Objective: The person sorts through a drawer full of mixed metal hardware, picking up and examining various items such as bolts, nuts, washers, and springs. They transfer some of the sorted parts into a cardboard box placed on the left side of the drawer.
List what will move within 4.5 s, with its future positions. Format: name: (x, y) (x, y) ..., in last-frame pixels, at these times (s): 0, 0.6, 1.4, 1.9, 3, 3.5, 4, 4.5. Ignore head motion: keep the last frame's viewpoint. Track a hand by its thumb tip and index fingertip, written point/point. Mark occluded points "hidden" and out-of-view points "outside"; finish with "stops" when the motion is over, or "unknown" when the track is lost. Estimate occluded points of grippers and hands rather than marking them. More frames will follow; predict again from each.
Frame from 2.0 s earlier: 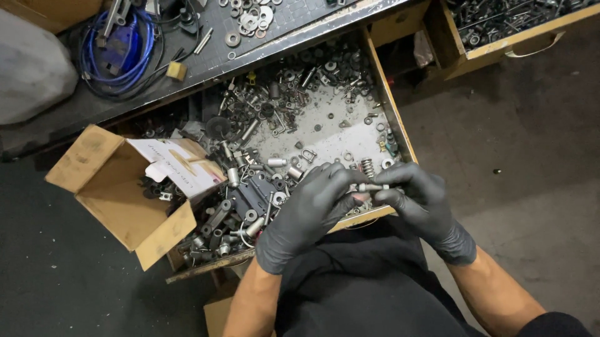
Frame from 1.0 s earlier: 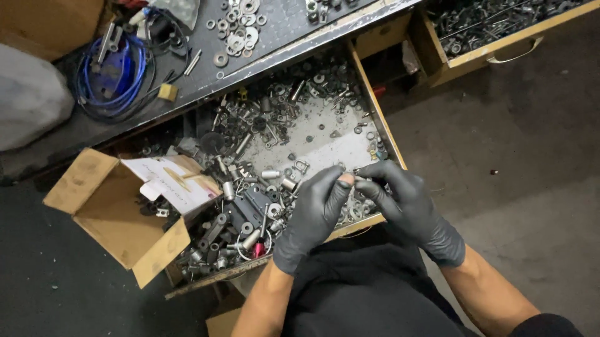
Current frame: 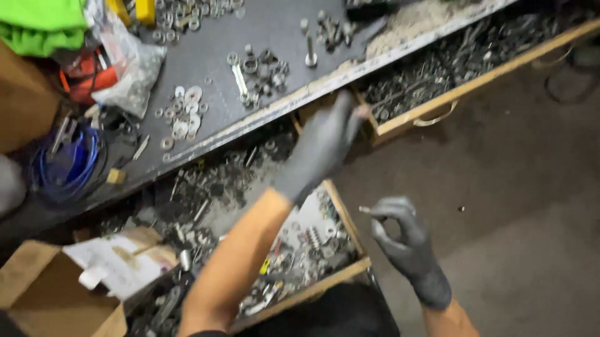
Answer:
silver bolt: (367, 210) (389, 196) (283, 216) (275, 211) (269, 268) (253, 288) (278, 284) (278, 285)
silver flange nut: hidden hidden hidden hidden (224, 286) (231, 296) (270, 285) (272, 287)
left hand: (366, 111)/(357, 117) outside (263, 249)/(256, 244) (237, 210)/(234, 210) (221, 292)/(229, 269) (227, 300)/(234, 278) (241, 308)/(225, 268) (262, 307)/(254, 289)
right hand: (374, 220)/(371, 213) (399, 200)/(399, 195) (280, 219)/(279, 216) (276, 212)/(270, 204) (270, 272)/(264, 256) (262, 297)/(254, 284) (281, 297)/(283, 274) (280, 277)/(280, 286)

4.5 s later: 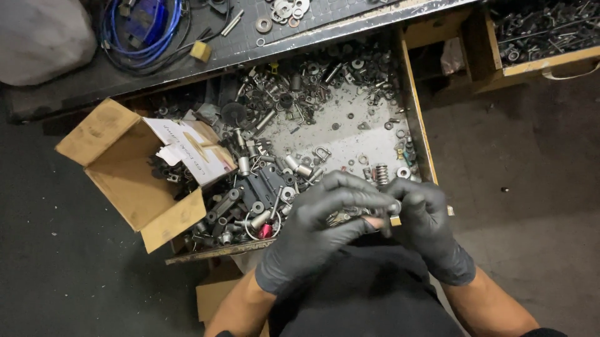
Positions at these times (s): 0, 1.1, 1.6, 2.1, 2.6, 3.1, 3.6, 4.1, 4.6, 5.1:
silver bolt: (394, 208) (373, 204) (359, 206) (354, 171) (364, 152) (371, 148) (444, 76) hidden hidden hidden
silver flange nut: (394, 208) (351, 200) (351, 206) hidden hidden hidden hidden hidden hidden hidden
left hand: (381, 225)/(386, 203) (355, 208)/(346, 188) (349, 213)/(340, 193) (299, 170)/(289, 155) (321, 181)/(317, 154) (284, 129)/(277, 127) (277, 117)/(275, 120) (293, 133)/(293, 129) (383, 175)/(389, 162) (365, 137)/(365, 101)
right hand: (416, 198)/(381, 211) (383, 224)/(384, 200) (367, 211)/(359, 199) (352, 177)/(351, 165) (370, 157)/(364, 139) (378, 153)/(368, 148) (433, 81)/(443, 78) unknown

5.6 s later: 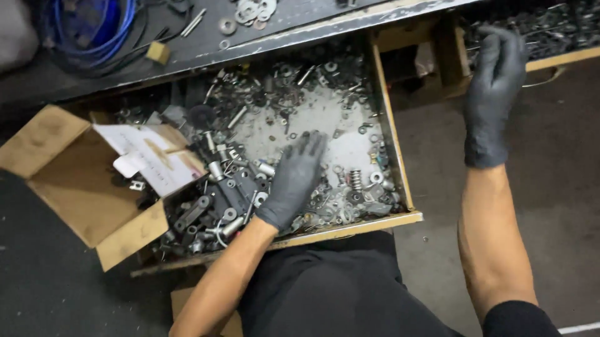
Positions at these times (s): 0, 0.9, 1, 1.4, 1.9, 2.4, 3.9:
dark round washer: hidden (315, 199) (320, 210) (322, 221) hidden hidden hidden
left hand: (311, 160)/(323, 136) (320, 207)/(303, 189) (321, 219)/(306, 199) (319, 228)/(317, 211) (259, 221)/(255, 210) (273, 225)/(271, 213) (291, 162)/(286, 150)
right hand: (492, 40)/(480, 34) (315, 206)/(314, 186) (319, 216)/(319, 199) (322, 228)/(322, 212) (323, 187)/(317, 180) (276, 219)/(277, 218) (321, 152)/(318, 145)

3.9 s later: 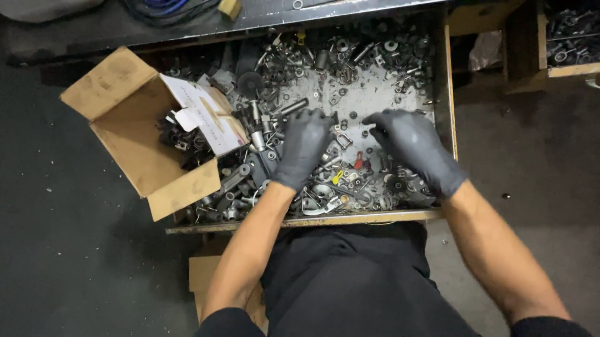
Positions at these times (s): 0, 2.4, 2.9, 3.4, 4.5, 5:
left hand: (331, 143)/(329, 130) (295, 114)/(289, 80) (316, 168)/(317, 136) (302, 157)/(309, 138) (300, 75)/(289, 79) (308, 97)/(306, 94)
right hand: (372, 134)/(369, 126) outside (303, 98)/(301, 93) (302, 103)/(303, 99) (418, 108)/(426, 98) (481, 65)/(489, 46)

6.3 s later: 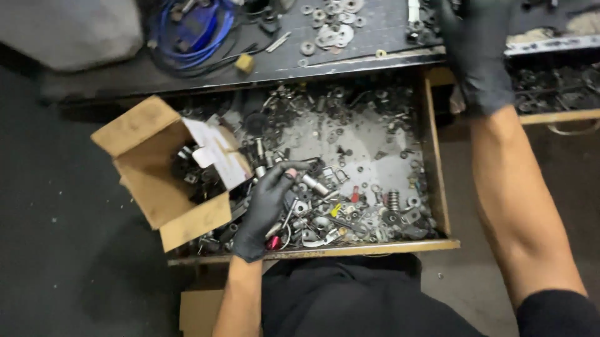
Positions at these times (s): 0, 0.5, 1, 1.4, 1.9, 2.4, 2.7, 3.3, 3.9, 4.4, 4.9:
left hand: (296, 171)/(306, 162) (279, 212)/(276, 194) (310, 134)/(293, 104) (316, 163)/(299, 143) (312, 128)/(309, 122) (175, 181)/(175, 173) (282, 204)/(276, 175) (293, 179)/(294, 159) (299, 159)/(300, 156) (304, 164)/(298, 154) (226, 184)/(222, 171)

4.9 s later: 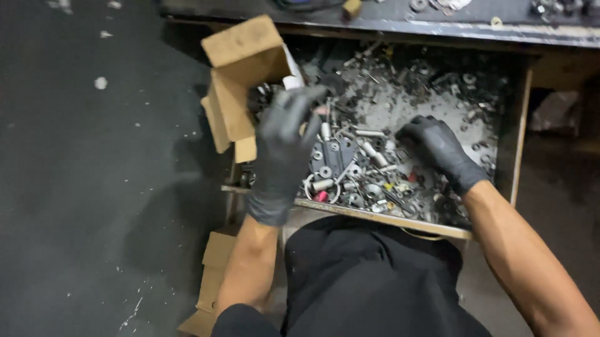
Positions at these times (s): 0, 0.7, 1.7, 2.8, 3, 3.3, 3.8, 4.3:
small dark metal sleeve: hidden hidden (385, 163) (496, 137) (496, 134) hidden hidden hidden
left hand: (324, 108)/(328, 91) (346, 161)/(355, 151) (386, 175)/(382, 146) (391, 158)/(400, 135) (382, 151)/(392, 132) (373, 160)/(374, 150) (373, 162)/(373, 145) (366, 143)/(365, 127)
right hand: (402, 142)/(402, 135) (356, 71)/(349, 62) (384, 176)/(405, 118) (517, 113)/(539, 79) (508, 122)/(524, 92) (420, 167)/(419, 150) (391, 159)/(395, 150) (377, 138)/(364, 109)

